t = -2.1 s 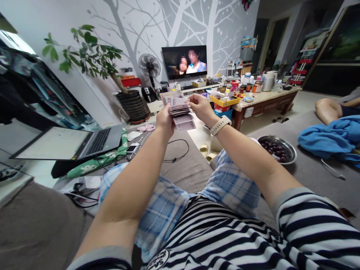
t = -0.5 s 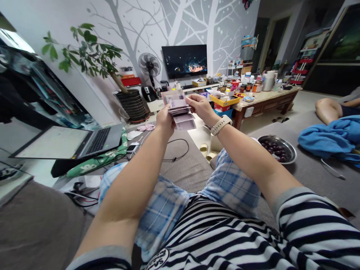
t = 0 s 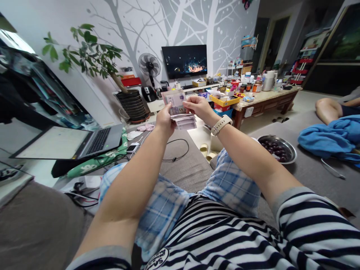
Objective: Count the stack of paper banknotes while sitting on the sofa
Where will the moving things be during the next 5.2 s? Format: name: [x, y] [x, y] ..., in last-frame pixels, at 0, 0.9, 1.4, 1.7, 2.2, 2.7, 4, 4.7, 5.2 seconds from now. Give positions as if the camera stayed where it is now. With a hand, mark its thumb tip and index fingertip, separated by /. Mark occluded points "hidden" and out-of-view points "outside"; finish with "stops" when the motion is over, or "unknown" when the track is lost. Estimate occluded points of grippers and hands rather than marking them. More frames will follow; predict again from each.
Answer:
right hand: [180, 101]/[187, 109] [185, 101]/[192, 106] [185, 100]/[187, 101] stops

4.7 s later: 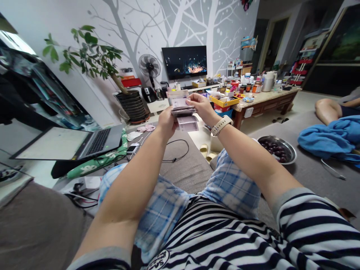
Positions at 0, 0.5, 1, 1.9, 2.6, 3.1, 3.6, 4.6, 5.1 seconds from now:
stack of paper banknotes: [182, 110] [180, 109] [179, 110] [172, 106] [168, 95] [168, 107] [171, 108] [173, 108] [174, 109]
right hand: [184, 100]/[189, 102] [182, 101]/[188, 105] [181, 105]/[188, 110] [176, 98]/[181, 103] [171, 92]/[174, 94] [176, 110]/[177, 110] [178, 103]/[185, 112] [180, 100]/[185, 102] [180, 103]/[182, 103]

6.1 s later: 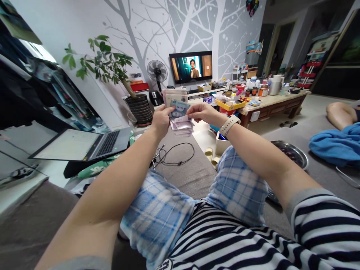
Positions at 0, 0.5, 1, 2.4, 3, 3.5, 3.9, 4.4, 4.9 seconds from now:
stack of paper banknotes: [179, 112] [181, 111] [180, 112] [178, 108] [181, 111] [180, 111] [179, 112] [179, 110] [179, 132]
left hand: [176, 107]/[177, 104] [180, 109]/[180, 105] [174, 102]/[177, 105] [176, 105]/[177, 103] [181, 109]/[181, 106] [171, 101]/[176, 104] [171, 102]/[176, 106] [172, 102]/[175, 106] [171, 123]/[174, 124]
right hand: [187, 116]/[187, 116] [187, 109]/[193, 111] [188, 111]/[193, 112] [185, 112]/[194, 114] [187, 111]/[193, 112] [187, 112]/[193, 111] [186, 115]/[189, 112] [185, 111]/[186, 110] [193, 134]/[193, 131]

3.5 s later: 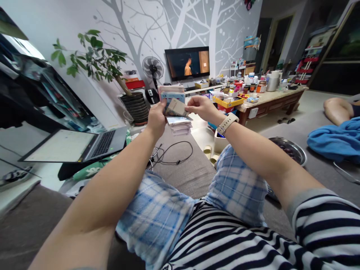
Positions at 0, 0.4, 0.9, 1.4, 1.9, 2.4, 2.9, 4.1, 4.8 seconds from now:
stack of paper banknotes: [175, 109] [175, 110] [175, 108] [175, 131] [184, 159] [184, 160] [183, 162] [187, 159] [192, 164]
left hand: [166, 98]/[172, 102] [166, 99]/[172, 104] [167, 100]/[171, 104] [166, 122]/[169, 122] [178, 154]/[180, 153] [178, 156]/[180, 155] [177, 157]/[179, 156] [182, 155]/[182, 151] [181, 157]/[186, 154]
right hand: [183, 109]/[189, 109] [182, 113]/[186, 109] [181, 109]/[182, 107] [189, 133]/[190, 130] [198, 152]/[197, 153] [196, 155]/[199, 152] [194, 166]/[194, 155] [193, 153]/[198, 155] [198, 153]/[201, 155]

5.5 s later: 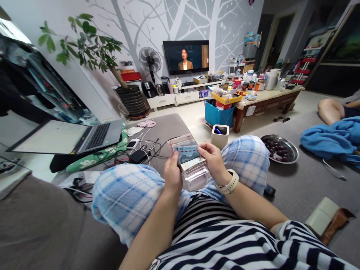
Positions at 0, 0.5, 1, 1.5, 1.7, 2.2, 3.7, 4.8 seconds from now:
left hand: [178, 151]/[183, 151] [177, 151]/[181, 151] [179, 151]/[181, 152] [186, 152]/[185, 148] [183, 151]/[183, 150] stops

